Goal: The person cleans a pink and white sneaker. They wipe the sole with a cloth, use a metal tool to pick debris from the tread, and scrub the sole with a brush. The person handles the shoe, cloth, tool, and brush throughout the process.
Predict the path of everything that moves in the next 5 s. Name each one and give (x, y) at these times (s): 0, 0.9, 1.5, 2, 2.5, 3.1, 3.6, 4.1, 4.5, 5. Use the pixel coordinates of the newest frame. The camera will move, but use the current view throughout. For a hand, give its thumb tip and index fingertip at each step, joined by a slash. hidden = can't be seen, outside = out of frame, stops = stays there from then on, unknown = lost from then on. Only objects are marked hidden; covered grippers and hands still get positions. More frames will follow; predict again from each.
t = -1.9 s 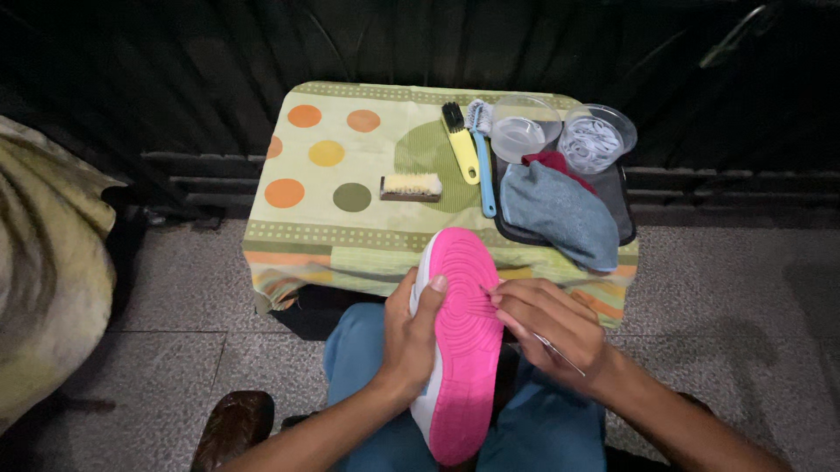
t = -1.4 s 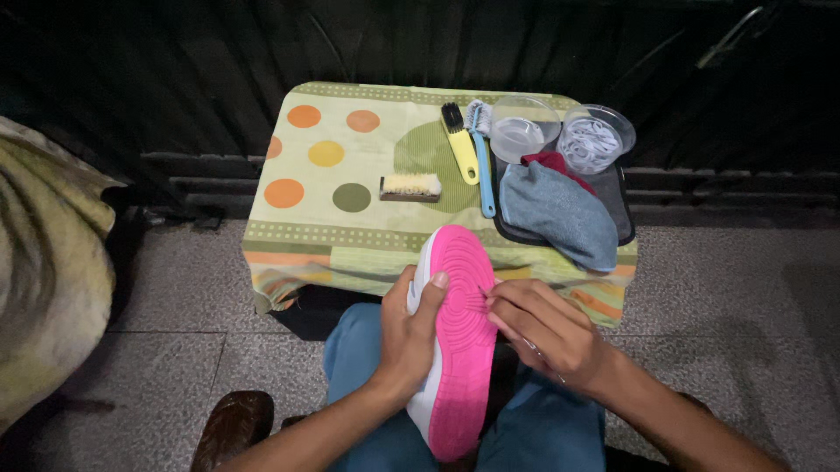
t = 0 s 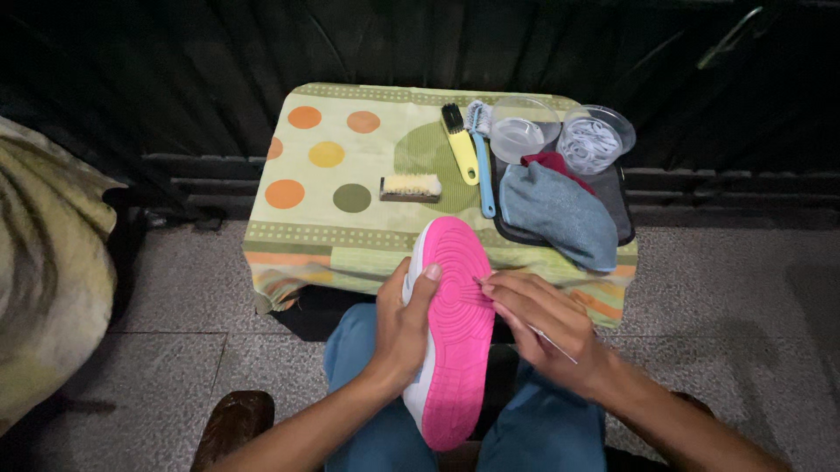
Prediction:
pink and white sneaker: (454, 332) (452, 332) (450, 329) (449, 331) (468, 315) (452, 321) stops
thin metal pick: (530, 326) (532, 323) (533, 322) (526, 324) (555, 320) (532, 301) (531, 309) stops
left hand: (433, 268)/(437, 286) (446, 259)/(448, 286) (443, 256)/(443, 285) (445, 256)/(444, 284) (462, 239)/(459, 269) (443, 248)/(447, 276) stops
right hand: (501, 308)/(488, 296) (495, 300)/(480, 286) (497, 301)/(483, 294) (493, 302)/(478, 296) (512, 282)/(497, 277) (500, 289)/(486, 284) (497, 291)/(485, 285) stops

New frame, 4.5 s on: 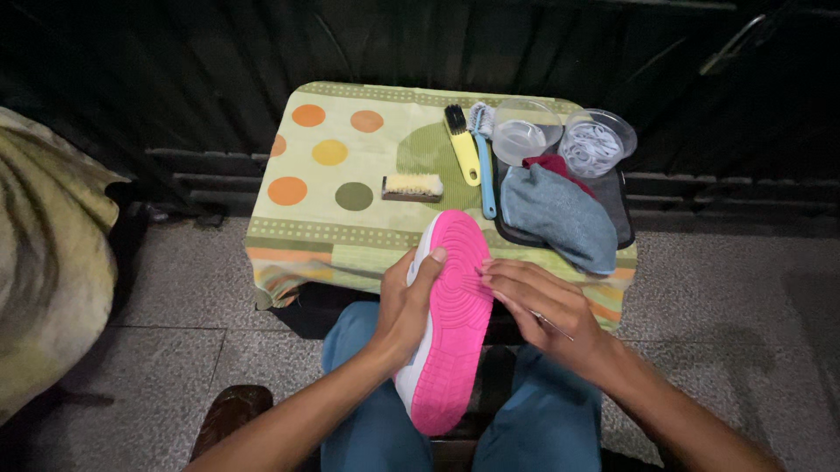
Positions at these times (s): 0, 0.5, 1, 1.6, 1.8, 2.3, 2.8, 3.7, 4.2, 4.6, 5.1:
pink and white sneaker: (450, 321) (449, 322) (452, 320) (450, 322) (449, 320) (420, 287) (425, 289) (444, 329) (442, 328) (408, 292) (392, 275)
thin metal pick: (530, 309) (529, 309) (535, 298) (532, 296) (529, 296) (475, 181) (450, 158) stops
blue and red cloths: (556, 211) (556, 211) (556, 211) (556, 211) (556, 211) (556, 211) (543, 203) (465, 250) (478, 248) (570, 199) (567, 225)
left hand: (448, 247)/(449, 275) (449, 248)/(448, 276) (446, 251)/(447, 276) (444, 255)/(440, 282) (443, 252)/(440, 281) (390, 224)/(399, 248) (398, 212)/(422, 222) (425, 247)/(435, 271) (428, 243)/(438, 265) (364, 211)/(399, 222) (326, 208)/(369, 201)
right hand: (495, 292)/(481, 287) (497, 295)/(480, 288) (498, 287)/(492, 282) (496, 282)/(489, 285) (493, 283)/(484, 282) (462, 179)/(458, 173) (524, 204)/(551, 176) (472, 268)/(463, 234) (481, 276)/(470, 243) (548, 183)/(558, 144) (468, 207)/(476, 172)

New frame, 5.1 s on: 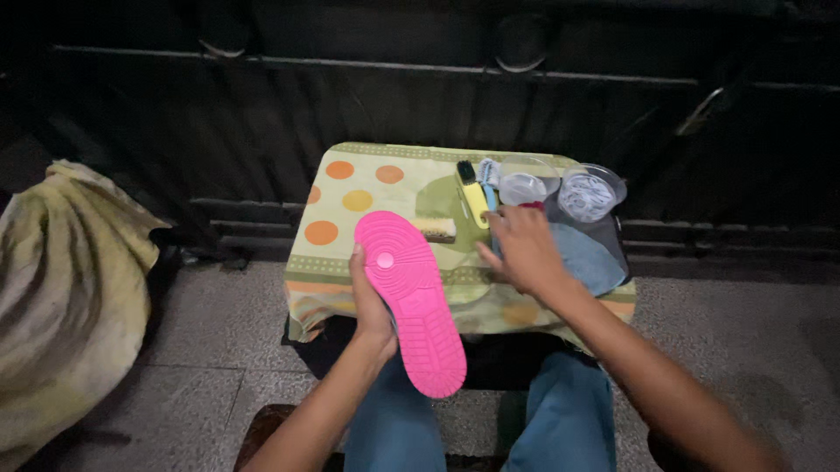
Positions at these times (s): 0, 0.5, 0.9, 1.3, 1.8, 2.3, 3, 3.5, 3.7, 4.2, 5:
pink and white sneaker: (413, 304) (425, 313) (435, 320) (434, 320) (440, 325) (448, 332) (450, 359) (455, 373) (446, 370) (431, 378) (432, 382)
wooden block scrub brush: (433, 229) (474, 185) (522, 169) (521, 181) (549, 114) (479, 259) (493, 317) (515, 299) (509, 310) (506, 322) (512, 310)
left hand: (360, 245)/(394, 240) (378, 249)/(413, 248) (392, 255)/(424, 261) (394, 254)/(426, 259) (402, 246)/(437, 259) (433, 254)/(448, 265) (469, 272)/(475, 287) (462, 300)/(473, 321) (455, 295)/(471, 306) (461, 302)/(477, 312) (468, 311)/(483, 321)
right hand: (479, 246)/(485, 216) (474, 184)/(489, 168) (520, 175)/(531, 167) (519, 190)/(525, 178) (555, 133)/(568, 99) (492, 278)/(479, 249) (471, 360)/(468, 314) (497, 338)/(502, 298) (493, 350)/(497, 318) (497, 369)/(491, 331) (498, 357)/(495, 314)

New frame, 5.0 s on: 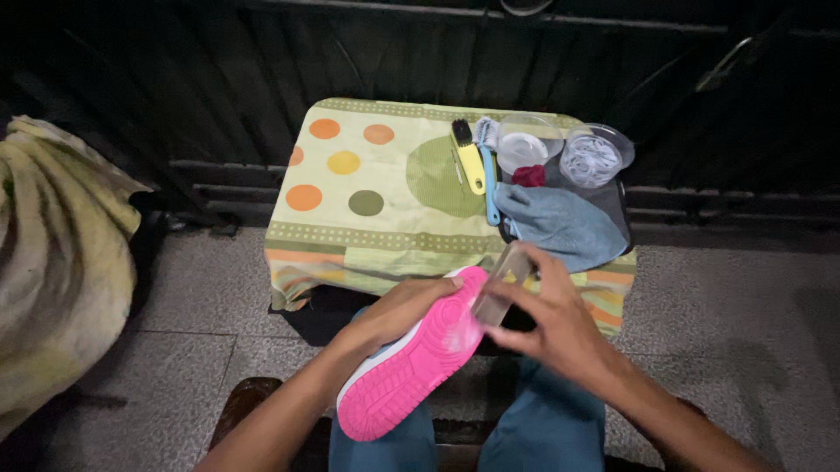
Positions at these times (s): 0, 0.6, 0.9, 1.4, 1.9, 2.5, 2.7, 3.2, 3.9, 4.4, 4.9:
pink and white sneaker: (417, 355) (419, 356) (418, 352) (423, 348) (440, 364) (460, 354) (459, 360) (475, 338) (467, 349) (459, 349) (475, 345)
wooden block scrub brush: (501, 285) (509, 270) (511, 268) (501, 297) (525, 266) (528, 265) (495, 299) (523, 261) (525, 261) (500, 288) (538, 253)
left hand: (456, 282)/(474, 292) (468, 277)/(476, 290) (469, 269)/(478, 284) (450, 270)/(469, 281) (465, 285)/(478, 305) (454, 283)/(459, 309) (452, 290)/(457, 314) (457, 265)/(458, 293) (463, 279)/(453, 308) (462, 279)/(460, 301) (481, 268)/(474, 291)
right hand: (488, 329)/(485, 286) (489, 312)/(492, 264) (493, 309)/(494, 262) (488, 349)/(483, 298) (499, 307)/(510, 263) (503, 302)/(520, 254) (474, 347)/(483, 293) (495, 296)/(513, 248) (506, 292)/(519, 246) (482, 336)/(490, 282) (510, 284)/(531, 235)

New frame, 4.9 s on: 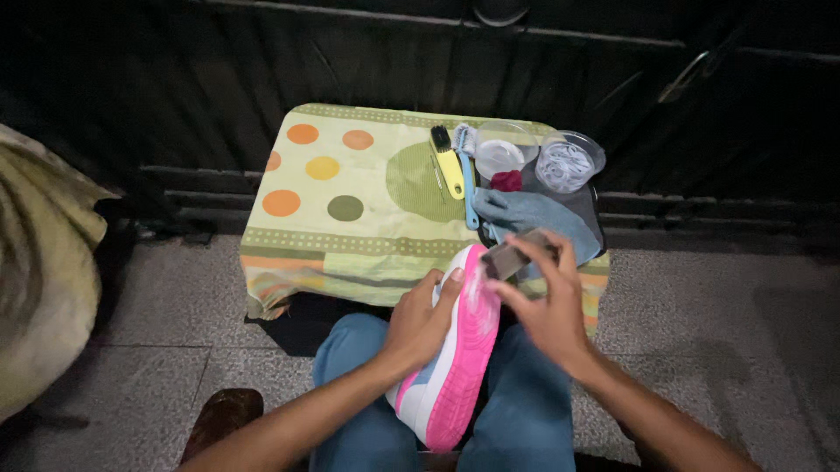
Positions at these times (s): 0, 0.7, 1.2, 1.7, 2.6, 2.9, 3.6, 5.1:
pink and white sneaker: (455, 349) (455, 357) (456, 341) (460, 350) (449, 339) (447, 333) (442, 322) (436, 326)
wooden block scrub brush: (514, 256) (500, 257) (492, 265) (469, 289) (495, 258) (498, 262) (491, 263) (489, 265)
left hand: (459, 272)/(453, 295) (452, 290)/(461, 303) (414, 288)/(441, 290) (435, 295)/(449, 297) (413, 279)/(445, 286) (424, 264)/(464, 285) (416, 257)/(441, 281) (409, 260)/(433, 280)
right hand: (489, 287)/(508, 238) (481, 287)/(495, 239) (475, 289)/(487, 244) (457, 334)/(464, 280) (473, 290)/(487, 249) (480, 293)/(491, 248) (473, 292)/(488, 244) (471, 296)/(486, 248)

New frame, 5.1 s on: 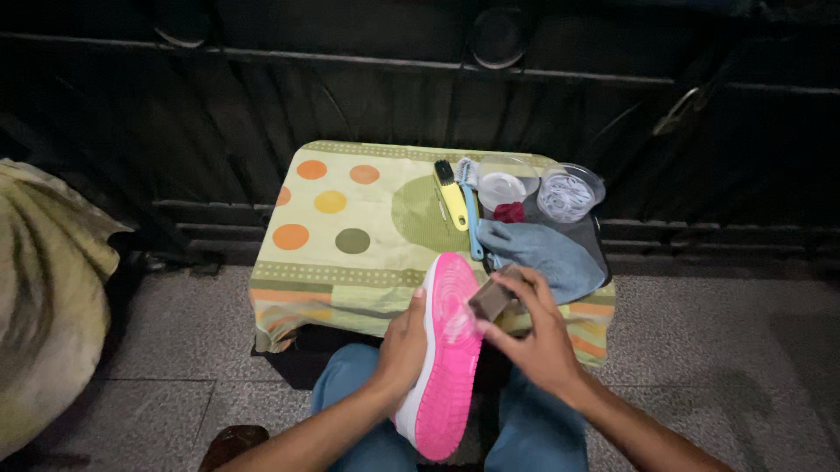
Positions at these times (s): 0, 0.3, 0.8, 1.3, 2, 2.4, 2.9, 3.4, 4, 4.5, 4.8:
wooden block scrub brush: (496, 295) (499, 294) (472, 327) (493, 298) (494, 299) (495, 297) (487, 308) (500, 294) (497, 302) (509, 287) (507, 287)
left hand: (418, 290)/(441, 310) (423, 294)/(446, 321) (421, 296)/(439, 322) (429, 297)/(445, 332) (434, 299)/(455, 325) (430, 295)/(448, 317) (430, 296)/(439, 309) (436, 296)/(441, 311) stops
right hand: (480, 326)/(493, 279) (483, 324)/(498, 276) (458, 374)/(464, 317) (478, 330)/(487, 283) (478, 332)/(486, 286) (480, 327)/(491, 279) (473, 347)/(480, 295) (486, 324)/(498, 279) (481, 337)/(492, 287) (493, 314)/(508, 271) (493, 312)/(507, 268)

